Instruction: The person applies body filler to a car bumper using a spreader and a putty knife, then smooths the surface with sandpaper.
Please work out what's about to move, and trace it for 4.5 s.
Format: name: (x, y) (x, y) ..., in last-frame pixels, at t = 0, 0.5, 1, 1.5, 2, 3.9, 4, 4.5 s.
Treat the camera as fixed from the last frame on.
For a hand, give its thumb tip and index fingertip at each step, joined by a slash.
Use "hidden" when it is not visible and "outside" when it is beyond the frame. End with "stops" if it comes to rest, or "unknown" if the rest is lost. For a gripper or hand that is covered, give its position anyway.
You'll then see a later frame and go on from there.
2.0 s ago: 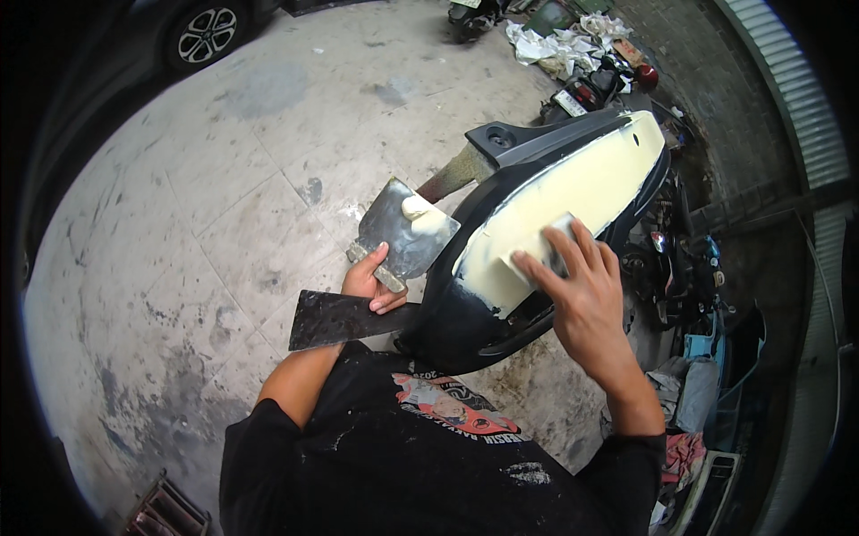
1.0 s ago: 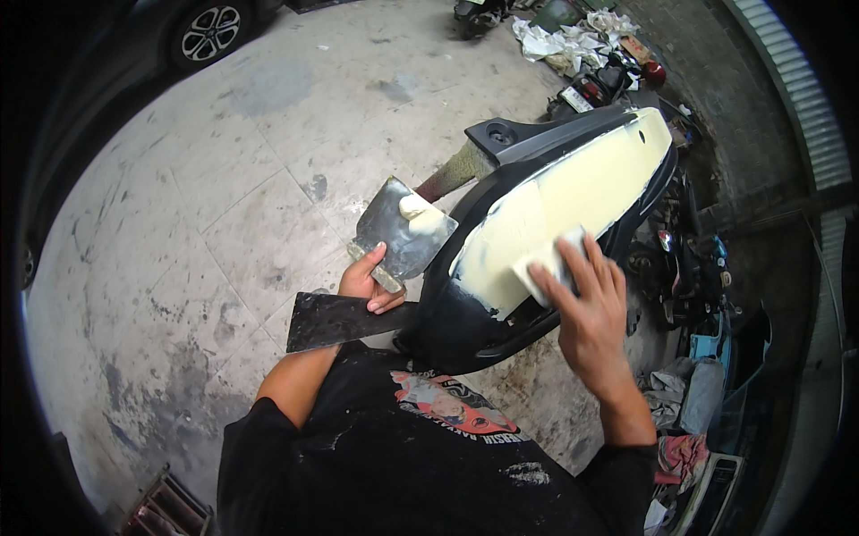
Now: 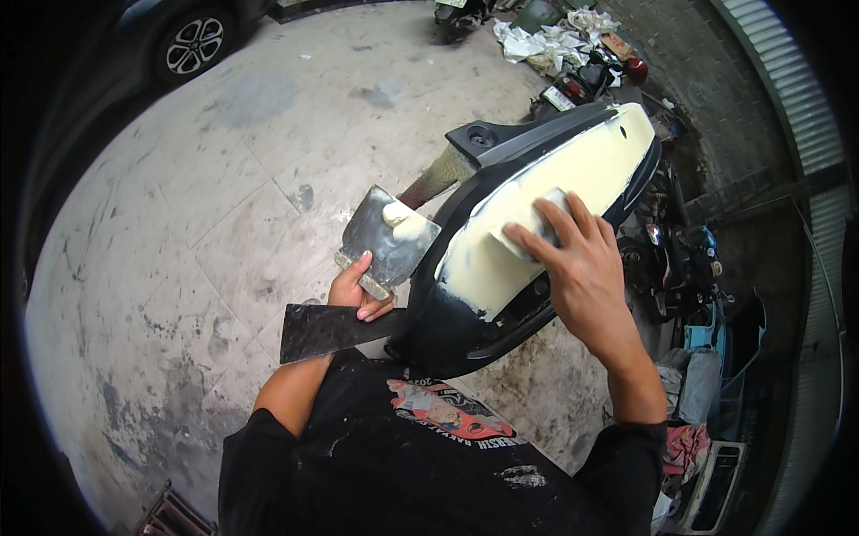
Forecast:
small filler spreader: (532, 225) (520, 257) (535, 215) (516, 256) (555, 236) (562, 280) (577, 241) (539, 198)
right hand: (560, 257)/(519, 229) (543, 290)/(509, 265) (554, 242)/(519, 212) (540, 295)/(510, 266) (576, 266)/(542, 236) (586, 307)/(558, 281) (599, 264)/(569, 238) (570, 221)/(537, 198)

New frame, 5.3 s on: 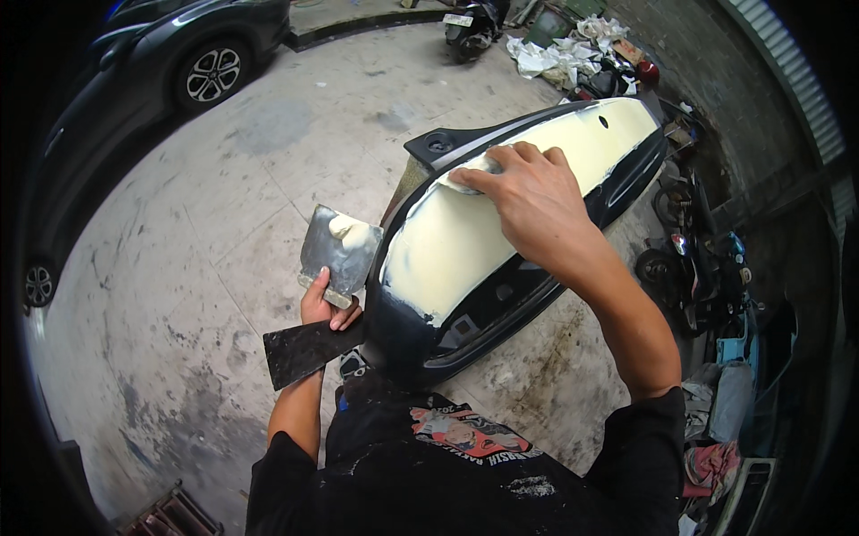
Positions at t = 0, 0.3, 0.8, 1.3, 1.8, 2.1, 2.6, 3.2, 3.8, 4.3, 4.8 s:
small filler spreader: (470, 174) (474, 224) (517, 173) (486, 172) (536, 262) (476, 161) (490, 220) (520, 172) (507, 195) (537, 191) (493, 202)
right hand: (501, 189)/(466, 173) (500, 244)/(466, 226) (551, 197)/(510, 172) (518, 190)/(486, 169) (563, 280)/(529, 255) (510, 174)/(479, 159) (522, 239)/(492, 218) (559, 189)/(518, 167) (543, 217)/(507, 193) (570, 210)/(532, 181) (529, 210)/(495, 198)

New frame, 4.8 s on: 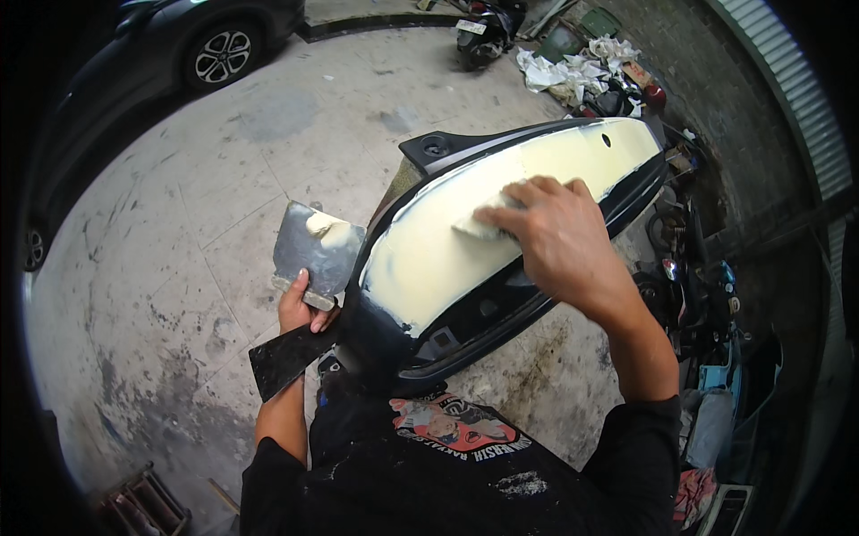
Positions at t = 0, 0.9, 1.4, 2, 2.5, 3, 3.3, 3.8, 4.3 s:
small filler spreader: (489, 214) (508, 167) (543, 265) (503, 166) (534, 263) (521, 158) (519, 168) (551, 256) (522, 147)
right hand: (526, 227)/(491, 210) (545, 180)/(513, 160) (570, 291)/(543, 258) (541, 178)/(510, 167) (573, 284)/(535, 258) (555, 173)/(524, 152) (553, 183)/(522, 162) (578, 277)/(550, 250) (557, 160)/(523, 142)

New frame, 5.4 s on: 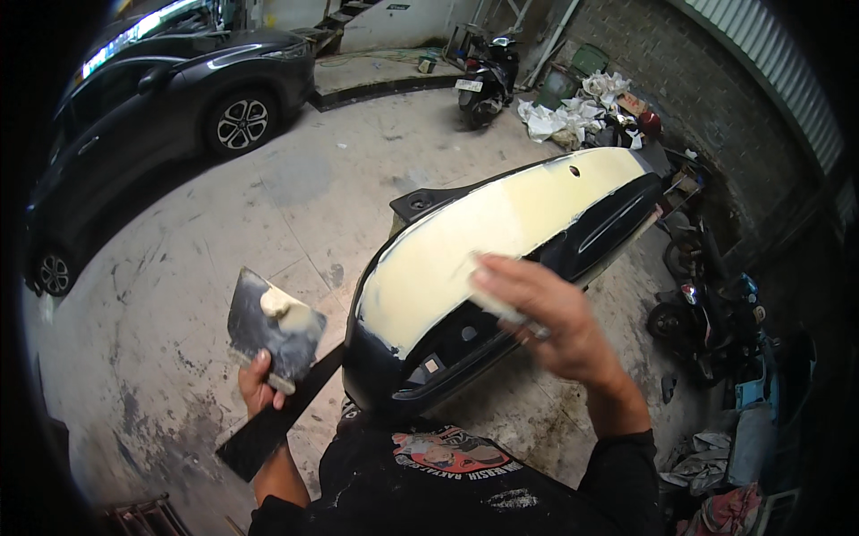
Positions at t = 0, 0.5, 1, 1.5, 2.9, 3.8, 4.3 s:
small filler spreader: (497, 291) (322, 361) (514, 177) (521, 283) (349, 380) (519, 283) (406, 232)
wide metal putty knife with filler: (274, 328) (263, 364) (231, 352) (230, 349) (281, 376) (235, 358) (240, 367)
long black tapered plastic strip: (275, 422) (265, 474) (267, 433) (269, 429) (279, 498) (272, 446) (276, 454)
left hand: (258, 349)/(282, 331) (250, 396)/(269, 366) (213, 378)/(252, 370) (219, 371)/(255, 363) (274, 413)/(281, 368) (220, 387)/(254, 376) (226, 398)/(251, 381)
right hand: (505, 321)/(476, 277) (408, 372)/(313, 355) (529, 184)/(509, 176) (565, 281)/(526, 269) (427, 392)/(346, 383) (558, 283)/(526, 272) (440, 226)/(412, 228)

